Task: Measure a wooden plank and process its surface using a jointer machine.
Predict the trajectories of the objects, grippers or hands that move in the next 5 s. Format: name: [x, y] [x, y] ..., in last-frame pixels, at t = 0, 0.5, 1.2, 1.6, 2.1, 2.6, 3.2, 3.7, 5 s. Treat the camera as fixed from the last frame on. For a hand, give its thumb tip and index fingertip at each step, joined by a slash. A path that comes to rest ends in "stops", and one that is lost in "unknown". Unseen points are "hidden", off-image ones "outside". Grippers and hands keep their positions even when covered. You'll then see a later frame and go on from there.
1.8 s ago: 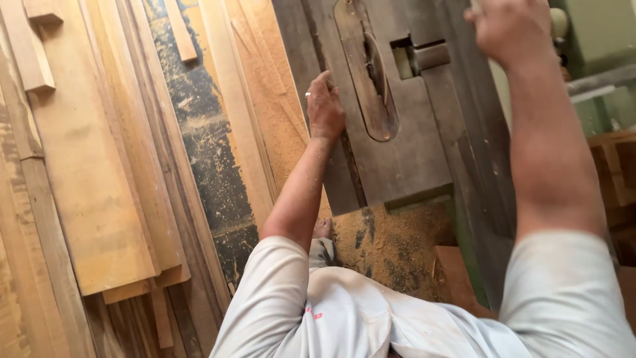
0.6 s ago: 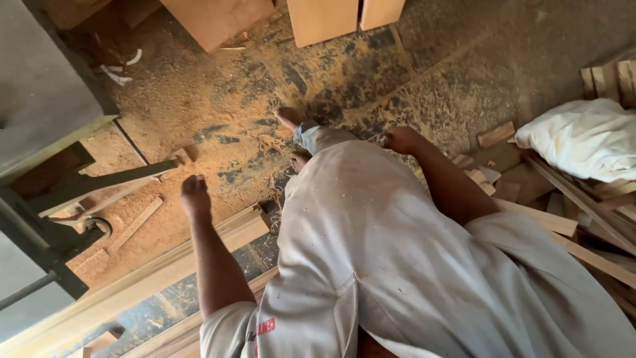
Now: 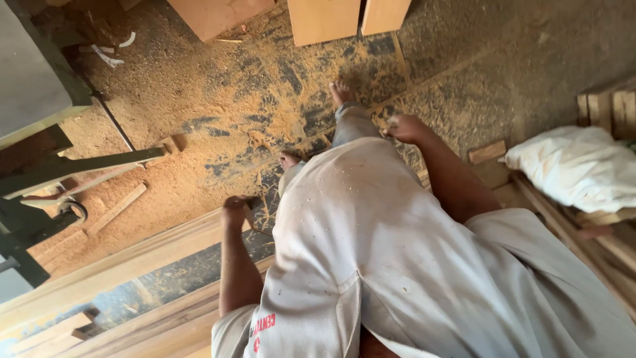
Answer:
wide light-orange wooden plank: [386, 15] [386, 15] outside outside [298, 69] [244, 210] [253, 212] [236, 249] [122, 92]
left hand: [244, 196]/[242, 196] [274, 230]/[274, 234] [290, 243]/[285, 246] [301, 226]/[298, 228] [322, 176]/[320, 176] [317, 146]/[340, 121] [289, 166]/[290, 136] [291, 161]/[294, 137] [237, 85]/[214, 98]
right hand: [385, 134]/[392, 129] [391, 117]/[396, 107] [393, 54]/[405, 19] [411, 100]/[409, 90] [409, 100]/[408, 93] [448, 167]/[435, 143] [418, 137]/[417, 115] [424, 135]/[421, 117] [321, 44]/[317, 49]

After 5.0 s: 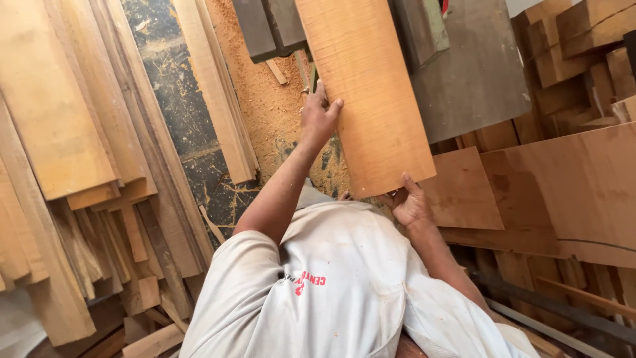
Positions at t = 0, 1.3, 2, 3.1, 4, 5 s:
wide light-orange wooden plank: [364, 87] [335, 85] outside hidden hidden hidden
left hand: [340, 102]/[318, 78] [320, 115]/[303, 105] [210, 56]/[198, 48] [226, 72]/[229, 75] [231, 78]/[226, 71] [214, 78]/[208, 72]
right hand: [404, 175]/[396, 167] [380, 170]/[376, 169] outside [360, 162]/[366, 161] [351, 152]/[358, 153] [345, 153]/[350, 153]

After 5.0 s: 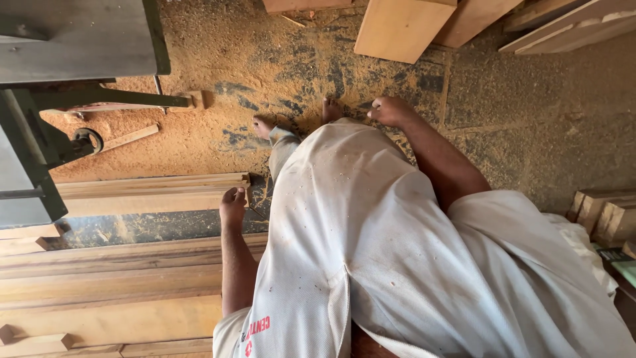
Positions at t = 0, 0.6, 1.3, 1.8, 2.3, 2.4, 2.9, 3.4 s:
thick pale wooden plank: [400, 28] [400, 28] [400, 28] [400, 28] [417, 85] [415, 81] [406, 88] [377, 198]
left hand: [242, 188]/[239, 189] [246, 187]/[243, 187] [270, 217]/[270, 221] [298, 286]/[293, 286] [316, 285]/[317, 291] [319, 276]/[321, 283] [332, 272]/[331, 275] [348, 182]/[347, 181]
right hand: [367, 115]/[375, 109] [370, 120]/[378, 110] [409, 179]/[415, 173] [420, 167]/[429, 158] [421, 142]/[429, 118] [416, 145]/[427, 123] [413, 137]/[412, 120] [439, 240]/[449, 205]

